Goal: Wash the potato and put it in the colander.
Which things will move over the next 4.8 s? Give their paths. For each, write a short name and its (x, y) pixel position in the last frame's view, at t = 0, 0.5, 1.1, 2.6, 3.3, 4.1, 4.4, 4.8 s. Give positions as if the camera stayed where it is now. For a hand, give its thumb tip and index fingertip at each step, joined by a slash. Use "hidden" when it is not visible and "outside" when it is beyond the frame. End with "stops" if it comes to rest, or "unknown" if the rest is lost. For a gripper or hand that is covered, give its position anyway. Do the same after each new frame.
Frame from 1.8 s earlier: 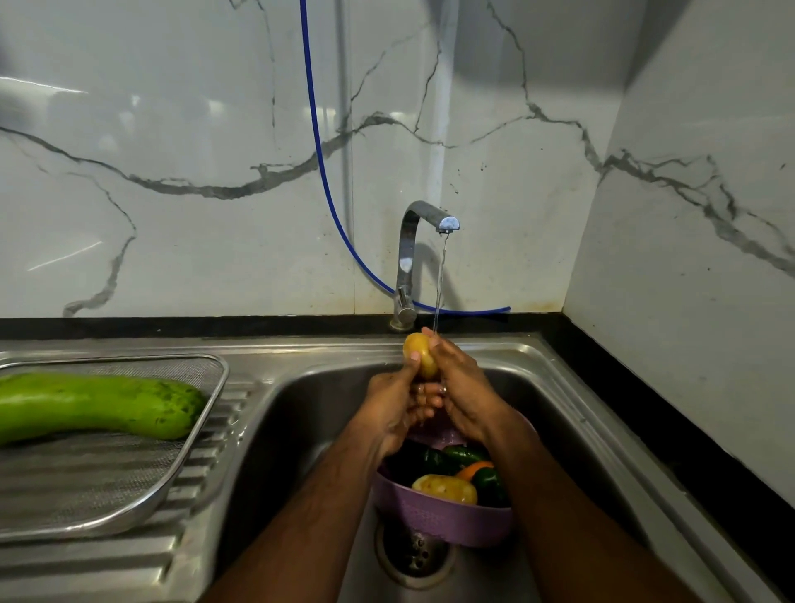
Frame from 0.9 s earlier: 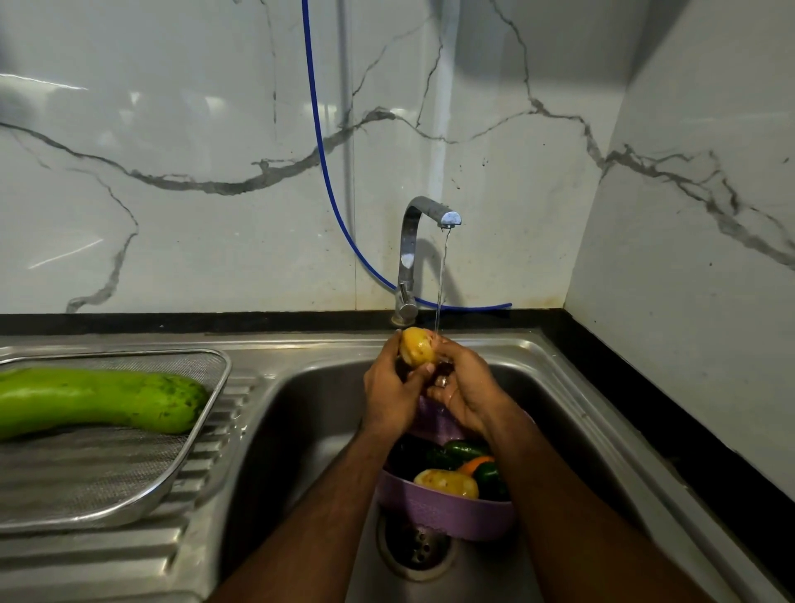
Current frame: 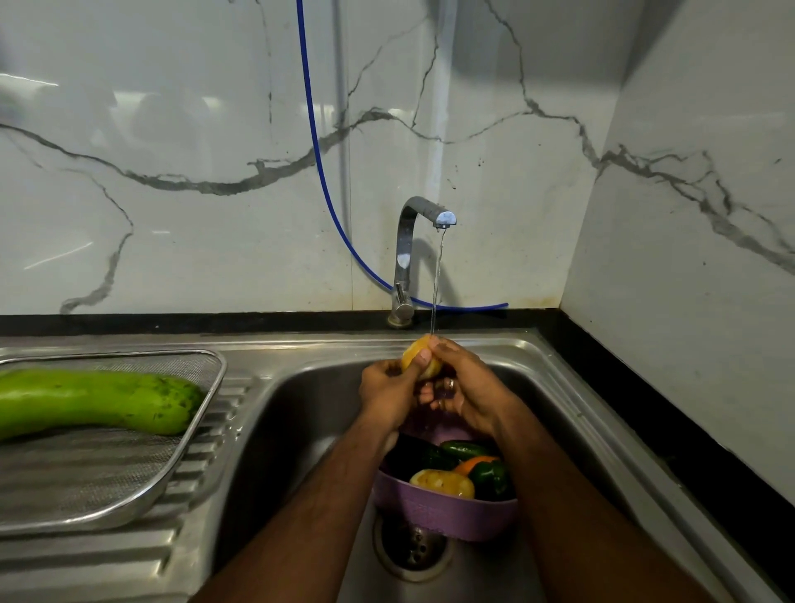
left hand: (429, 352)/(424, 364) (410, 357)/(417, 357) (418, 366)/(416, 344) (413, 352)/(421, 361) (426, 374)/(423, 347) (418, 352)/(408, 339) (427, 373)/(412, 336) (428, 363)/(423, 337)
right hand: (432, 341)/(419, 343) (422, 351)/(435, 352) (406, 347)/(413, 344) (420, 350)/(417, 342) (404, 356)/(406, 348) (422, 336)/(415, 342) (431, 341)/(413, 352) (425, 330)/(415, 340)

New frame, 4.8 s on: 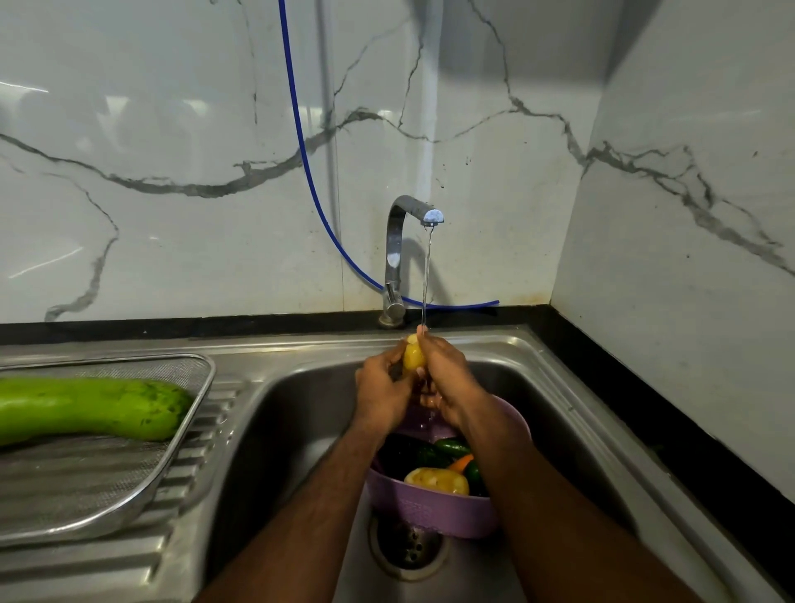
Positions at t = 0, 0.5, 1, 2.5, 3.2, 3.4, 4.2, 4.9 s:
yellow potato: (414, 356) (413, 358) (411, 357) (409, 347) (410, 357) (409, 366) (406, 402) (334, 385)
left hand: (420, 362)/(414, 336) (425, 380)/(410, 337) (420, 369)/(417, 344) (388, 336)/(415, 364) (407, 368)/(396, 352) (407, 378)/(406, 352) (382, 408)/(379, 405) (148, 388)/(102, 398)
right hand: (416, 328)/(406, 339) (415, 329)/(406, 358) (406, 336)/(409, 343) (423, 325)/(424, 347) (433, 347)/(416, 352) (409, 342)/(403, 359) (395, 406)/(406, 378) (331, 382)/(343, 374)

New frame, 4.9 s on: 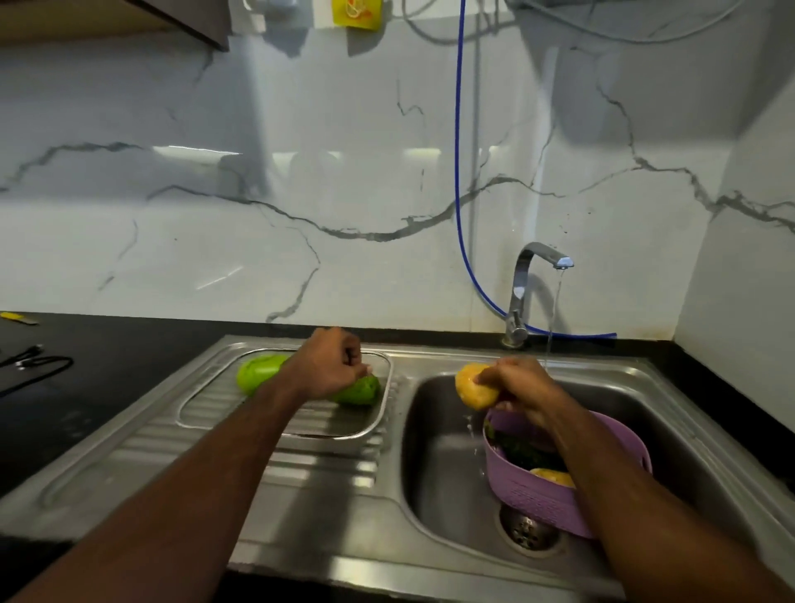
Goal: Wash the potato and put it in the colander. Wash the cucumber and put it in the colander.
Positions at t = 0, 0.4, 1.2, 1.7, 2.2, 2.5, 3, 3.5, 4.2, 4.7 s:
yellow potato: (477, 385) (358, 383) (349, 413) stops
dark green cucumber: (524, 453) (524, 453) (524, 453) (524, 453) (524, 453) (510, 451) (533, 400) stops
left hand: (368, 369)/(350, 370) (306, 401)/(292, 398) (328, 380)/(333, 385) (489, 368)/(490, 371) (513, 416)/(512, 417) (508, 396)/(511, 391) (518, 378)/(531, 386) (543, 402)/(533, 387) (525, 381)/(542, 399) (560, 410)/(537, 398)
right hand: (477, 382)/(484, 378) (356, 375)/(366, 368) (361, 371)/(374, 366) (526, 370)/(521, 374) (537, 446)/(534, 440) (510, 467)/(510, 459) (522, 374)/(514, 386) (535, 365)/(527, 363) (545, 352)/(531, 354) (542, 353)/(527, 356)

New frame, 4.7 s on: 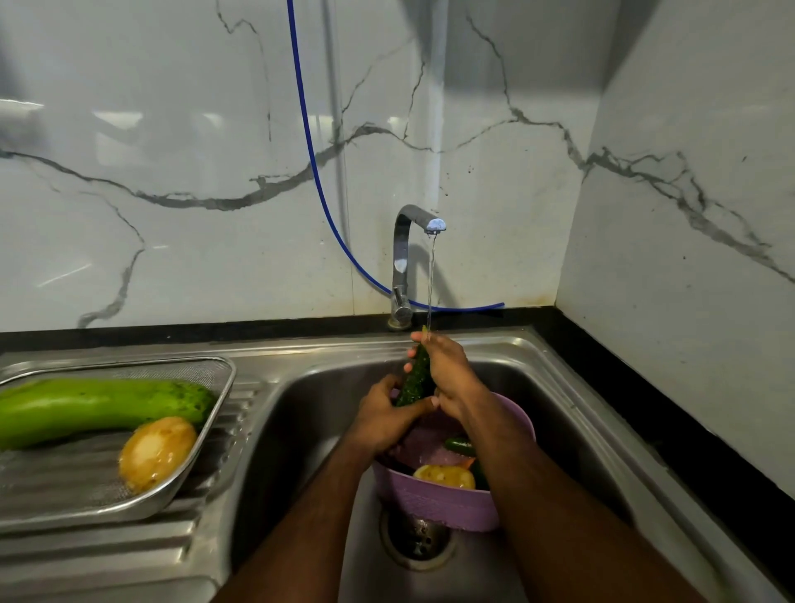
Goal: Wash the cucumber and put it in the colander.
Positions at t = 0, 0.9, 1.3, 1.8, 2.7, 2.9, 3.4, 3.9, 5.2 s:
dark green cucumber: (415, 388) (414, 389) (419, 390) (423, 351) (417, 366) (416, 368) (408, 361) (410, 351) (453, 326)
left hand: (441, 401)/(420, 387) (424, 375)/(429, 404) (407, 365)/(428, 407) (420, 377)/(428, 376) (418, 367)/(427, 384) (408, 360)/(430, 385) (394, 356)/(426, 386) (417, 369)/(413, 361) (441, 380)/(440, 369)
right hand: (425, 334)/(409, 339) (416, 342)/(402, 348) (430, 322)/(412, 340) (414, 331)/(421, 330) (422, 332)/(406, 342) (406, 341)/(401, 344) (417, 332)/(405, 341) (407, 341)/(401, 348) (430, 322)/(429, 331)

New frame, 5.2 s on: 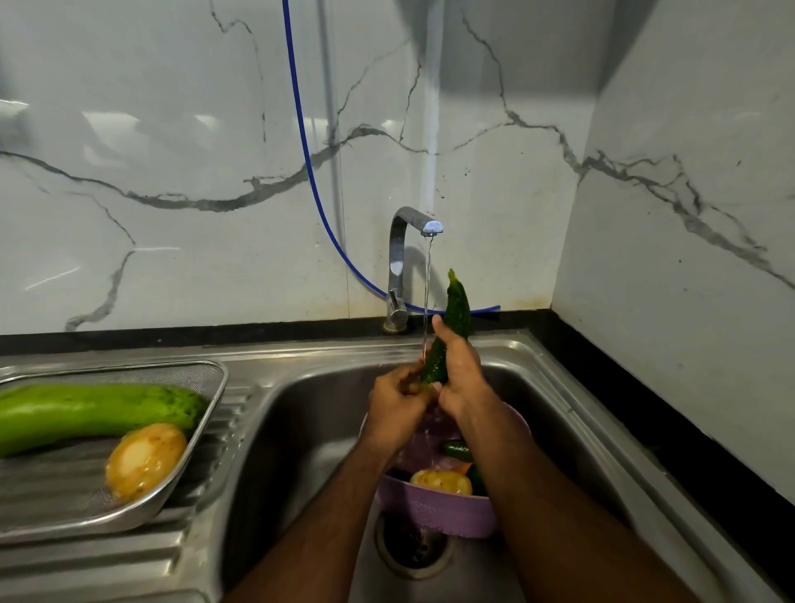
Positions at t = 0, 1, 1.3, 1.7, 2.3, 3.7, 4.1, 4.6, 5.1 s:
dark green cucumber: (450, 329) (428, 343) (420, 340) (426, 344) (404, 364) (413, 390) (422, 401) (412, 394) (423, 388)
left hand: (437, 384)/(437, 373) (417, 374)/(404, 340) (405, 377)/(395, 342) (412, 370)/(424, 378) (415, 414)/(398, 375) (402, 373)/(415, 354) (413, 365)/(446, 394) (402, 363)/(435, 386) (422, 373)/(427, 406)
right hand: (426, 325)/(425, 334) (437, 322)/(431, 337) (390, 358)/(421, 330) (434, 333)/(420, 337) (406, 334)/(412, 329) (425, 360)/(424, 366) (428, 337)/(415, 345) (422, 330)/(404, 345) (420, 335)/(417, 336)

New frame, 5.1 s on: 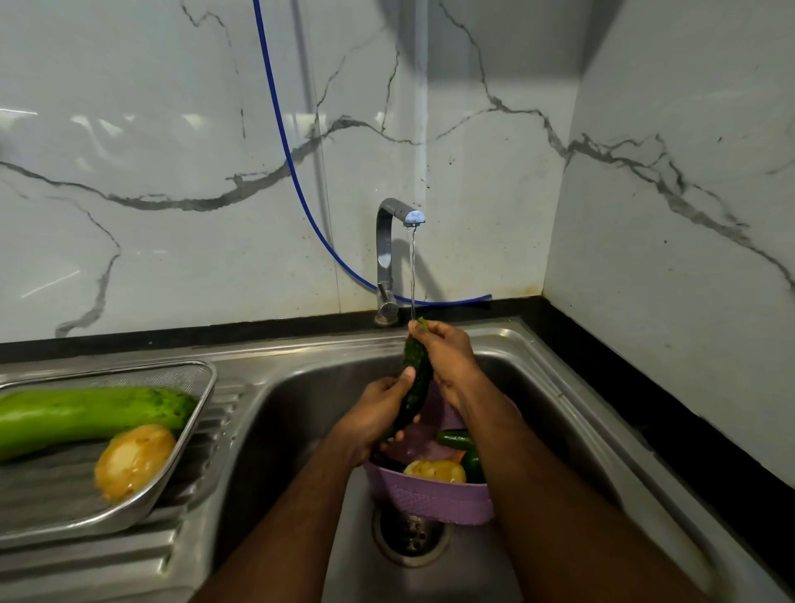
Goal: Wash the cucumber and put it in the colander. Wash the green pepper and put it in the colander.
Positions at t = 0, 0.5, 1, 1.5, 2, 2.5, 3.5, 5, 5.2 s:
dark green cucumber: (414, 379) (415, 385) (399, 360) (427, 340) (415, 345) (397, 388) (253, 363) outside outside
left hand: (411, 364)/(418, 397) (417, 365)/(429, 390) (383, 347)/(420, 376) (400, 357)/(414, 356) (423, 375)/(416, 362) (372, 395)/(352, 396) (83, 390)/(39, 423) (207, 361)/(181, 367) (341, 364)/(331, 368)
right hand: (409, 326)/(407, 328) (413, 326)/(407, 330) (402, 321)/(396, 330) (446, 316)/(440, 321) (412, 324)/(411, 324) (377, 391)/(390, 371) (215, 379)/(250, 335) (240, 332)/(249, 336) (374, 340)/(374, 350)

